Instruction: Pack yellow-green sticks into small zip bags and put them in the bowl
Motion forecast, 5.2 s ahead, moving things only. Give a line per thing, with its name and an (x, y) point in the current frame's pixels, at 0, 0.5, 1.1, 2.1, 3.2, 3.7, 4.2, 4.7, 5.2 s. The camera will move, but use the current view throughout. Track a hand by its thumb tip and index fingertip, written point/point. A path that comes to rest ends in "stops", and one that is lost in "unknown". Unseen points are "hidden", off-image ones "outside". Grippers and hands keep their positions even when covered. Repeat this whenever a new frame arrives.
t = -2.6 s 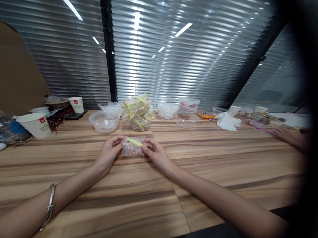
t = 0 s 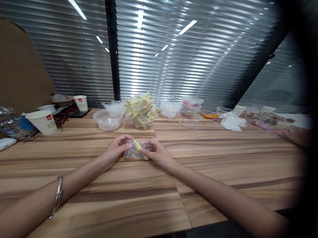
small clear zip bag containing a yellow-green stick: (136, 149) (136, 149) (139, 143) (133, 152) (133, 144) (133, 146) (133, 149) (133, 153) (133, 154)
left hand: (135, 144)/(135, 140) (135, 145)/(135, 139) (131, 139)/(132, 134) (131, 140)/(132, 144) (130, 137)/(131, 143) (130, 136)/(129, 142) (132, 139)/(132, 143) (133, 142)/(133, 147) (133, 143)/(133, 147)
right hand: (141, 150)/(141, 145) (141, 151)/(143, 142) (144, 144)/(144, 137) (142, 148)/(139, 146) (138, 139)/(138, 133) (141, 139)/(137, 142) (140, 140)/(136, 144) (138, 143)/(139, 148) (139, 144)/(138, 147)

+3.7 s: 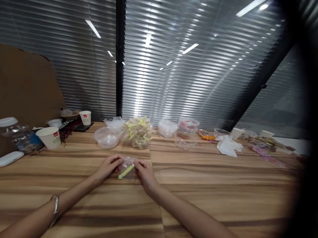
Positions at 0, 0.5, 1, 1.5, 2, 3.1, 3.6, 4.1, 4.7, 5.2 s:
small clear zip bag containing a yellow-green stick: (127, 169) (127, 171) (126, 177) (126, 177) (126, 176) (122, 180) (122, 183) (125, 187) (125, 182) (128, 165)
left hand: (125, 159)/(124, 163) (126, 162)/(126, 165) (127, 166)/(127, 169) (127, 166)/(127, 169) (126, 165)/(126, 169) (127, 168)/(130, 164) (125, 169)/(128, 169) (126, 171)/(128, 173) (126, 171)/(128, 173) (130, 173)/(131, 157)
right hand: (135, 162)/(132, 163) (134, 164)/(131, 166) (132, 167)/(132, 171) (132, 167)/(131, 170) (131, 169)/(132, 171) (132, 170)/(132, 176) (130, 174)/(137, 179) (133, 172)/(137, 179) (133, 170)/(137, 174) (137, 164)/(136, 166)

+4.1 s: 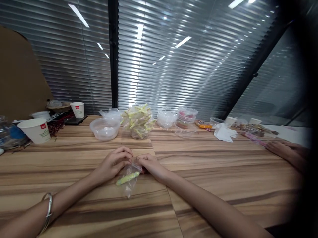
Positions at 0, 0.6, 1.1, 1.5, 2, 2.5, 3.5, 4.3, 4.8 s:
small clear zip bag containing a yellow-green stick: (129, 178) (129, 173) (131, 155) (130, 156) (130, 159) (132, 153) stops
yellow-green stick: hidden hidden hidden hidden hidden hidden (198, 154) (167, 182) (154, 165)
left hand: (130, 161)/(132, 163) (129, 160)/(132, 162) (133, 163)/(133, 147) (131, 161)/(132, 148) (130, 162)/(133, 152) (131, 160)/(130, 142) (128, 155)/(125, 144) stops
right hand: (137, 162)/(142, 169) (136, 159)/(141, 164) (140, 154)/(139, 156) (140, 155)/(140, 157) (136, 164)/(132, 165) (142, 157)/(139, 159) (141, 157)/(139, 154) (164, 189)/(158, 187) (145, 156)/(142, 152)

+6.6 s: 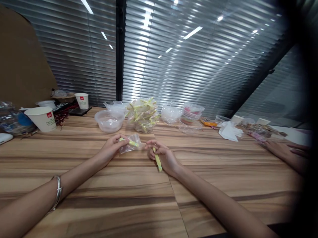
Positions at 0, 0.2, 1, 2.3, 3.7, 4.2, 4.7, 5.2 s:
small clear zip bag containing a yellow-green stick: (130, 143) (133, 145) (135, 149) (134, 149) (134, 151) (135, 151) (132, 153) (135, 155)
yellow-green stick: (158, 160) (155, 158) (153, 150) (152, 149) (148, 152) (150, 151) (150, 146) (147, 147)
left hand: (129, 140)/(128, 140) (132, 143)/(131, 142) (135, 147)/(134, 146) (134, 146)/(134, 145) (134, 148)/(134, 146) (135, 148)/(134, 147) (134, 148)/(130, 150) (136, 151)/(139, 143)
right hand: (156, 153)/(149, 143) (154, 153)/(150, 140) (150, 152)/(151, 136) (154, 144)/(146, 151) (147, 152)/(148, 150) (155, 155)/(151, 146) (152, 148)/(155, 140) (151, 149)/(147, 146)

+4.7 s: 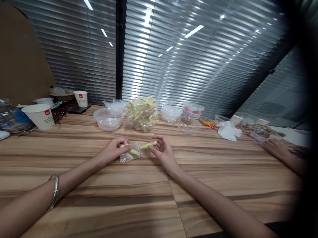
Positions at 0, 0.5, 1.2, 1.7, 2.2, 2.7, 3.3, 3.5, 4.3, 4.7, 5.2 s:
small clear zip bag containing a yellow-green stick: (130, 151) (133, 154) (133, 156) (133, 157) (133, 157) (131, 157) (132, 157) (133, 157) (135, 156) stops
yellow-green stick: (149, 145) (146, 145) (139, 155) (138, 157) (137, 157) (143, 158) (139, 155) (138, 155) (144, 160) (143, 160) (143, 162)
left hand: (133, 147)/(128, 149) (134, 150)/(138, 142) (135, 154)/(137, 154) (136, 160)/(141, 157) (137, 161)/(138, 160) (137, 158)/(136, 160) (135, 155)/(137, 154) (135, 156)/(136, 155) (136, 162)/(138, 159) stops
right hand: (151, 147)/(154, 139) (149, 148)/(146, 145) (145, 156)/(140, 153) (143, 158)/(141, 154) (142, 159)/(140, 157) (140, 162)/(139, 156) (142, 157)/(141, 154) (142, 159)/(140, 155) (140, 161)/(140, 159) (140, 162)/(139, 161) (138, 163)/(138, 164)

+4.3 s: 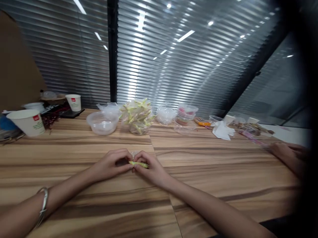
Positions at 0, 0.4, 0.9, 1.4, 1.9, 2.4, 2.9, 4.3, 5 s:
small clear zip bag containing a yellow-green stick: (129, 161) (128, 161) (131, 160) (130, 157) (130, 150) (132, 155) (133, 157) (129, 156) (130, 156)
yellow-green stick: (139, 164) (138, 164) (138, 167) (145, 151) (142, 149) (141, 152) (144, 147) (136, 157) (135, 155)
left hand: (131, 167)/(132, 164) (133, 167)/(132, 165) (131, 166)/(130, 164) (132, 165)/(133, 146) (130, 157)/(130, 144) (131, 164)/(134, 149) (132, 164)/(134, 151) (124, 157)/(130, 155) (125, 161)/(134, 160)
right hand: (135, 166)/(135, 163) (135, 167)/(134, 166) (133, 167)/(133, 168) (144, 150)/(144, 151) (145, 151)/(138, 148) (141, 157)/(140, 154) (147, 150)/(145, 145) (141, 159)/(135, 155) (141, 159)/(137, 154)

